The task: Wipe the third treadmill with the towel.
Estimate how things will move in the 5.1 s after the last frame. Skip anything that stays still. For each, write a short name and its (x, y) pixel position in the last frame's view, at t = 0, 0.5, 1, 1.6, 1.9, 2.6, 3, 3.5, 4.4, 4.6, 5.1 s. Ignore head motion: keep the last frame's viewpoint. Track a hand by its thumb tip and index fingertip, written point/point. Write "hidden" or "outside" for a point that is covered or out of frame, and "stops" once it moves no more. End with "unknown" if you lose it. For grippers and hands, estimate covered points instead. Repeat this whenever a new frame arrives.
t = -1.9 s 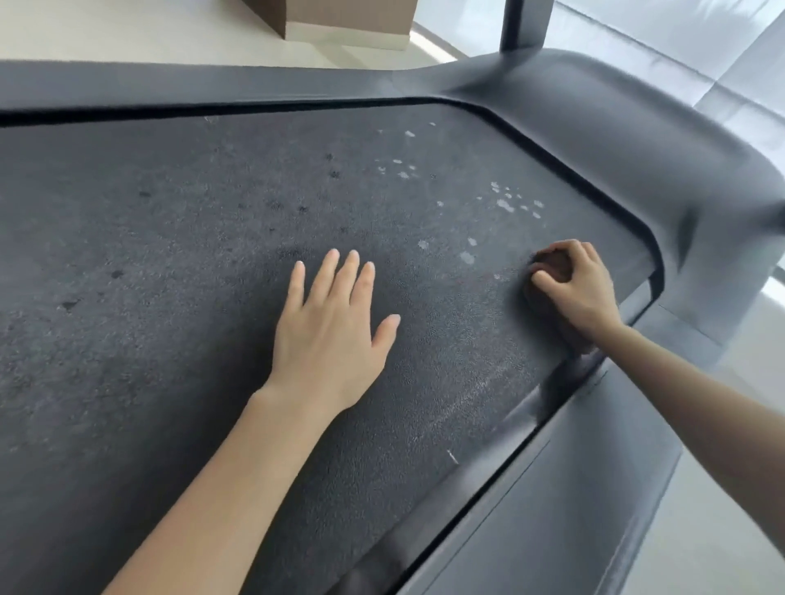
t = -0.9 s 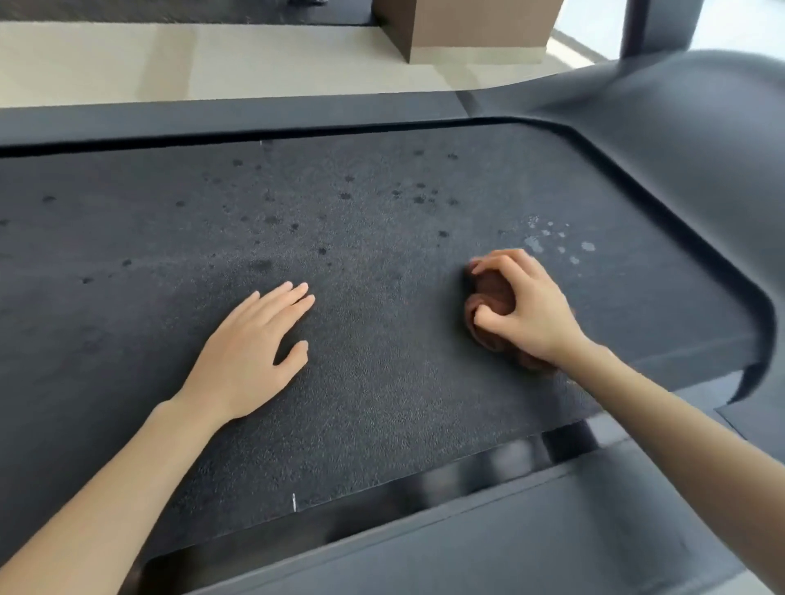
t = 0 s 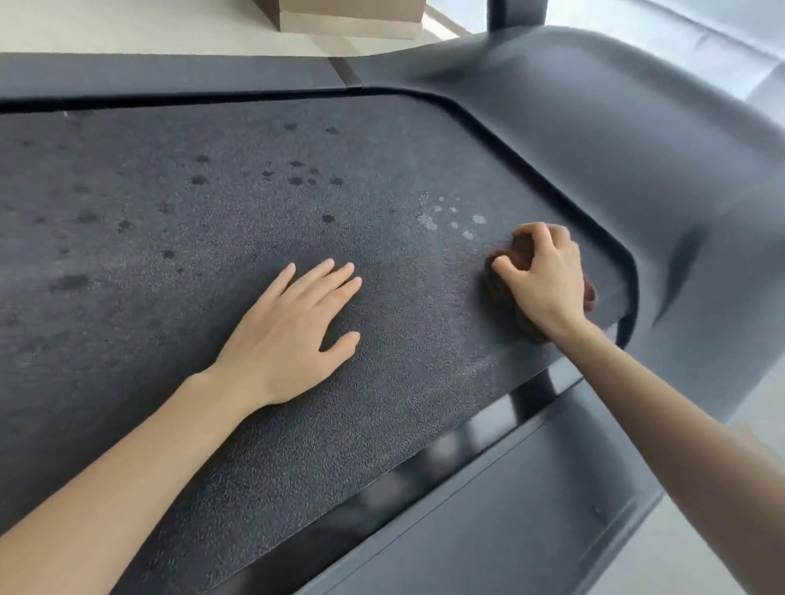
brown towel: (532, 282) (495, 241) (453, 266) (429, 225) (447, 312) (386, 252) (174, 331) outside outside outside hidden
left hand: (362, 329)/(361, 271) (360, 327)/(361, 274) (358, 328)/(358, 280) (361, 327)/(361, 275) (356, 332)/(356, 284) (286, 362)/(289, 301) outside outside outside outside unknown
right hand: (500, 259)/(513, 236) (462, 222)/(473, 204) (422, 264)/(426, 222) (396, 221)/(405, 191) (428, 319)/(410, 269) (352, 253)/(346, 218) (103, 358)/(84, 298) outside outside outside unknown

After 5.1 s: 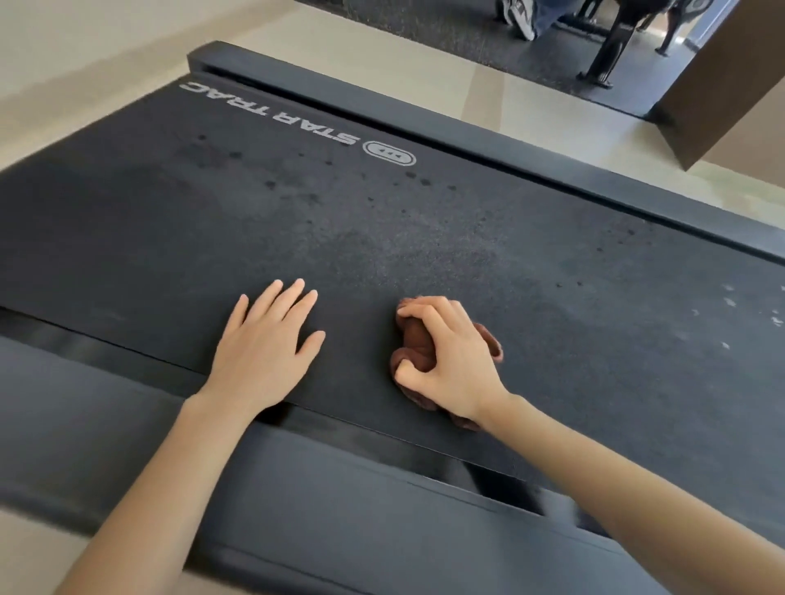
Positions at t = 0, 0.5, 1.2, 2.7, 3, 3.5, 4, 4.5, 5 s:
brown towel: (435, 362) (383, 268) (265, 232) (242, 256) outside hidden hidden hidden hidden
left hand: (320, 327)/(314, 283) (316, 330)/(311, 284) (204, 307)/(180, 264) (84, 312)/(91, 267) outside unknown
right hand: (401, 359)/(402, 315) (348, 261)/(355, 233) (222, 222)/(225, 195) (195, 272)/(195, 212) outside unknown

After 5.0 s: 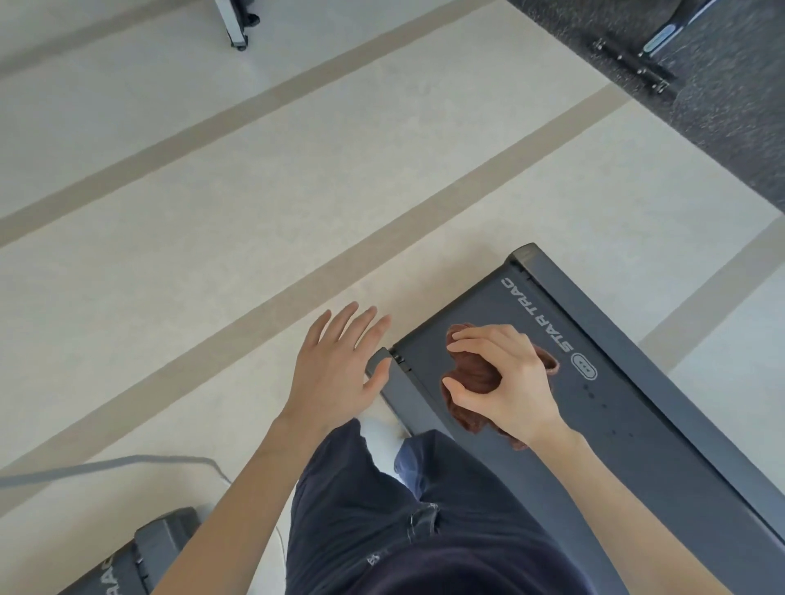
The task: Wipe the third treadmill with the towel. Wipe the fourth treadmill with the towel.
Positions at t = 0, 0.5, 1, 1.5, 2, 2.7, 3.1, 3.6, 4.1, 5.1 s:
brown towel: (486, 380) (316, 283) (290, 246) (389, 135) (427, 120) (456, 52) (541, 59) (609, 65) (694, 32) (679, 102)
left hand: (385, 358)/(380, 325) (229, 248)/(244, 222) (223, 217)/(244, 207) (318, 91)/(338, 91) (382, 71)/(404, 67) (461, 9)/(480, 25) (555, 12)/(573, 32) (634, 49)/(658, 64) (729, 12)/(734, 45) (751, 118)/(756, 143)
right hand: (447, 378)/(450, 350) (287, 270)/(298, 252) (270, 231)/(279, 216) (378, 119)/(386, 109) (426, 108)/(437, 101) (469, 46)/(478, 45) (559, 50)/(566, 56) (628, 61)/(634, 68) (718, 34)/(723, 41) (702, 119)/(699, 125)

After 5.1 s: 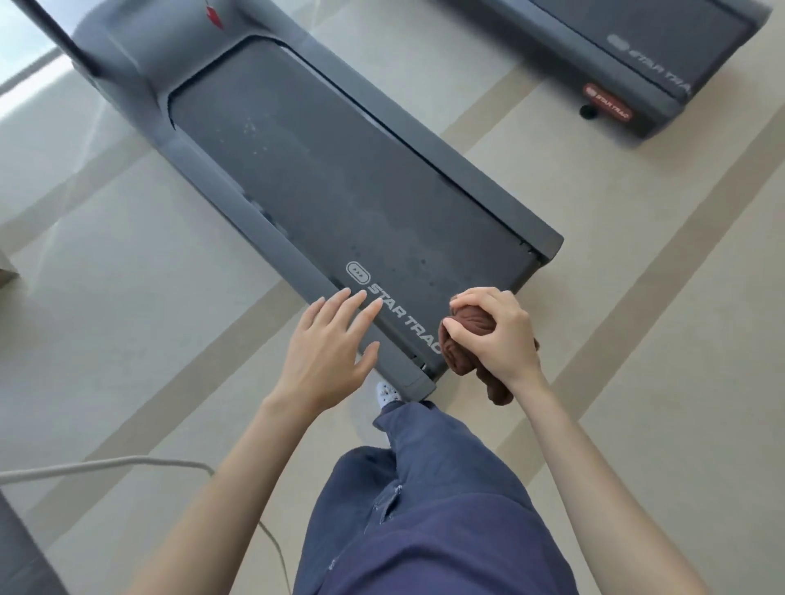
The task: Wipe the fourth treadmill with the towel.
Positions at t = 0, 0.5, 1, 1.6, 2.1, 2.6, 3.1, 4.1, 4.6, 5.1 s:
brown towel: (478, 346) (482, 328) (441, 312) (428, 338) (434, 326) (445, 313) (458, 298) (449, 271) (427, 303) (442, 260)
left hand: (371, 342)/(371, 301) (395, 300)/(409, 269) (381, 273)/(394, 255) (405, 319)/(416, 307) (404, 321)/(417, 308) (405, 321)/(416, 307) (405, 317)/(414, 303) (397, 312)/(407, 301) stops
right hand: (447, 320)/(452, 308) (465, 297)/(476, 286) (435, 288)/(449, 284) (422, 325)/(432, 324) (427, 314)/(434, 312) (436, 301)/(448, 296) (449, 286)/(459, 281) (438, 258)/(451, 252) (416, 295)/(429, 284) (431, 250)/(442, 242)

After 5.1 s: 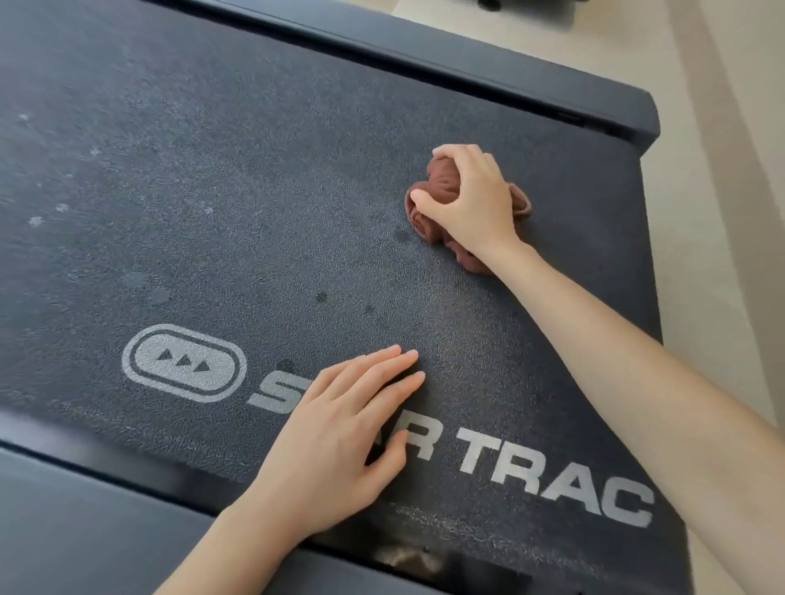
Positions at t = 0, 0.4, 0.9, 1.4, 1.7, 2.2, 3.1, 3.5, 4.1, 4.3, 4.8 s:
brown towel: (455, 209) (533, 328) (487, 283) (510, 310) (489, 370) (365, 326) (379, 182) (424, 391) (263, 248) (265, 382) (180, 208)
left hand: (406, 429)/(422, 380) (408, 430)/(423, 380) (405, 432)/(420, 382) (403, 433)/(419, 383) (314, 428)/(316, 359) (242, 438)/(228, 367) (244, 438)/(230, 369) (243, 443)/(229, 362) (49, 413)/(64, 332) (15, 378)/(51, 303) outside/(6, 292)
right hand: (413, 191)/(433, 161) (500, 349)/(510, 273) (434, 285)/(441, 254) (454, 313)/(462, 278) (429, 410)/(439, 351) (302, 351)/(308, 310) (329, 183)/(336, 158) (369, 466)/(367, 402) (182, 258)/(209, 225) (199, 429)/(224, 383) (103, 193)/(137, 173)

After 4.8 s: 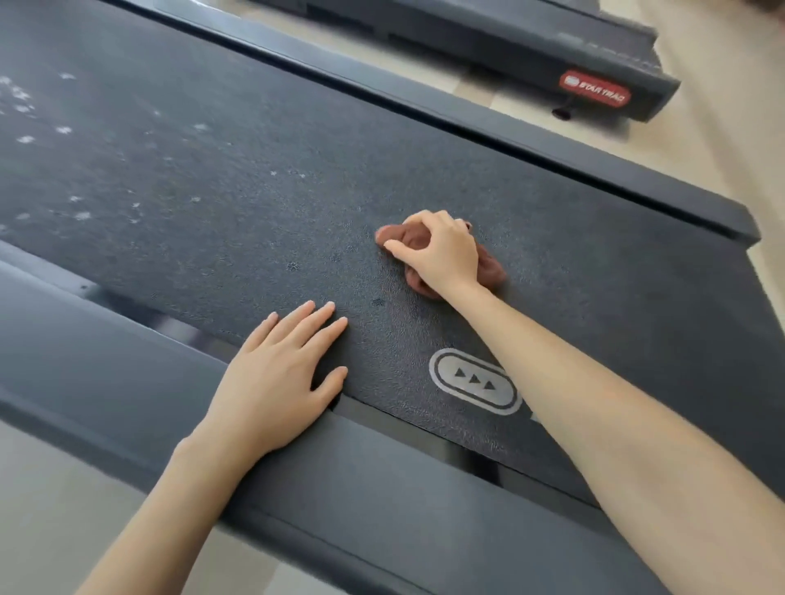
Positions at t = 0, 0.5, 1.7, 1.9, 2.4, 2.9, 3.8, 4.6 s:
brown towel: (437, 259) (473, 413) (408, 247) (397, 201) (355, 334) (334, 197) (295, 202) (322, 156)
left hand: (344, 366)/(346, 310) (344, 368)/(338, 312) (324, 359)/(318, 323) (312, 353)/(313, 321) (253, 320)/(246, 287) (242, 320)/(225, 284) (228, 311)/(218, 270) (189, 274)/(199, 238)
right hand: (387, 242)/(404, 229) (421, 423)/(432, 394) (359, 239)/(371, 221) (352, 184)/(366, 173) (306, 355)/(313, 327) (279, 191)/(294, 175) (238, 199)/(254, 180) (277, 137)/(296, 127)

